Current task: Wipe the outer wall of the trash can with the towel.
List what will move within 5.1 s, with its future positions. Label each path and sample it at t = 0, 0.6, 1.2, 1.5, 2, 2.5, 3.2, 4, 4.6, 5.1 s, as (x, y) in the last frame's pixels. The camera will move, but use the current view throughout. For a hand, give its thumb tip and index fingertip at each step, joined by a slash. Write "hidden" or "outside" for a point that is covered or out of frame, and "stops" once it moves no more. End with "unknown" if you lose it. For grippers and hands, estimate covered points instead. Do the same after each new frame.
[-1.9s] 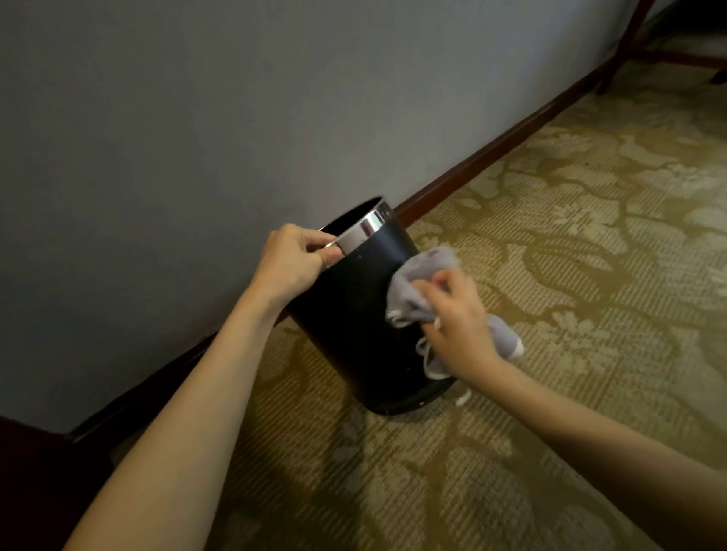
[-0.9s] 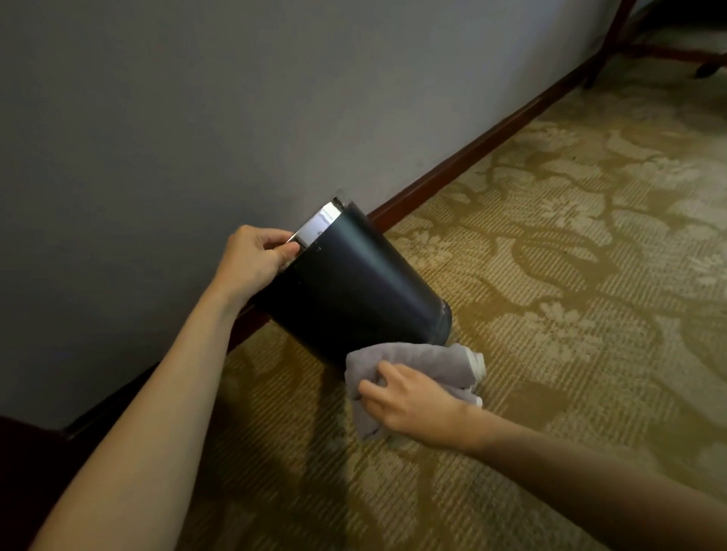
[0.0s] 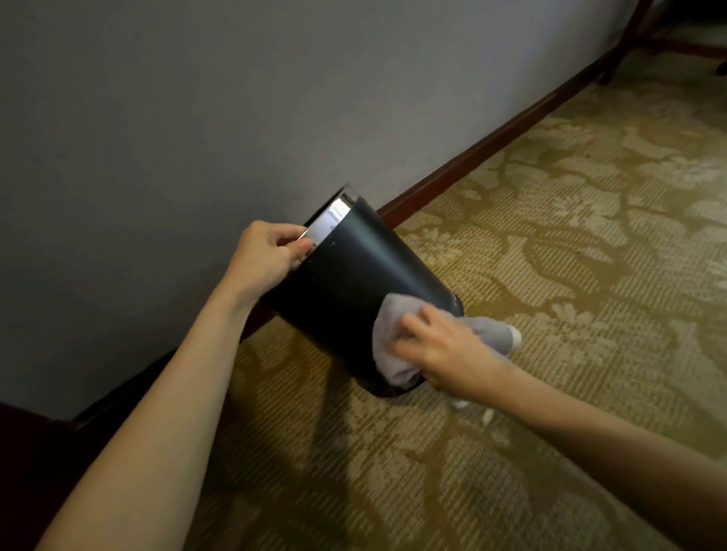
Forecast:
black trash can with chrome rim: (356, 293) (365, 302) (358, 322) (362, 326) (361, 324) (339, 325) (337, 332) (389, 301) (377, 302) (362, 293)
gray towel with white trim: (426, 341) (416, 300) (406, 296) (458, 320) (434, 308) (444, 346) (445, 362) (464, 327) (452, 285) (433, 302)
left hand: (308, 242)/(323, 239) (325, 251)/(342, 243) (284, 284)/(303, 280) (286, 290)/(306, 279) (279, 287)/(299, 275) (295, 226)/(307, 231) (296, 235)/(304, 246) (331, 234)/(345, 240) (303, 251)/(322, 246) (286, 245)/(305, 241)
right hand: (418, 353)/(401, 354) (404, 286)/(391, 278) (389, 263)/(391, 267) (446, 274)/(453, 286) (424, 264)/(423, 274) (432, 299)/(429, 302) (427, 312)/(421, 316) (462, 283)/(463, 288) (449, 255)/(440, 242) (433, 263)/(428, 258)

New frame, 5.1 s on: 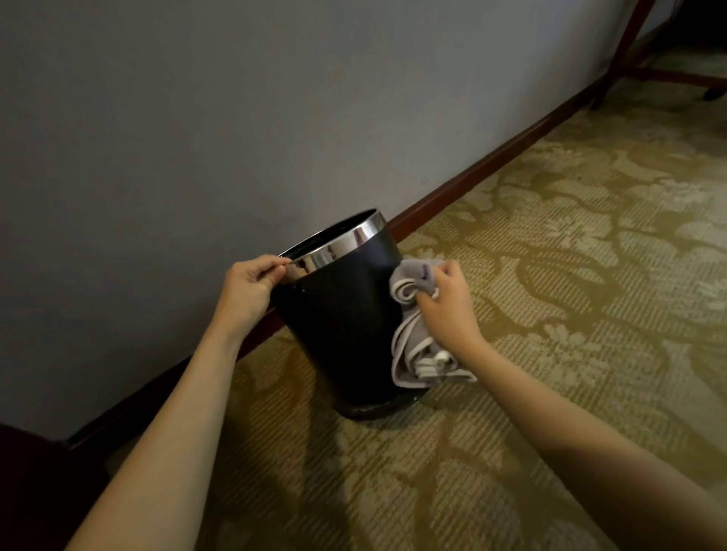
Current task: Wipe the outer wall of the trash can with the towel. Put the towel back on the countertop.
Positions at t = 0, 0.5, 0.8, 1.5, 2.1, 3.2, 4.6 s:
black trash can with chrome rim: (351, 316) (360, 318) (365, 321) (361, 319) (359, 314) (373, 329) (393, 305)
gray towel with white trim: (420, 325) (418, 377) (461, 396) (442, 332) (415, 292) (473, 358) (450, 87)
left hand: (278, 269)/(296, 265) (292, 265)/(311, 263) (296, 266)/(318, 259) (293, 266)/(311, 262) (282, 268)/(300, 264) (323, 290)/(341, 287) (352, 122)/(384, 136)
right hand: (419, 287)/(415, 282) (412, 349)/(414, 347) (445, 408)/(429, 393) (445, 314)/(437, 299) (415, 254)/(410, 256) (466, 318)/(467, 327) (475, 68)/(485, 41)

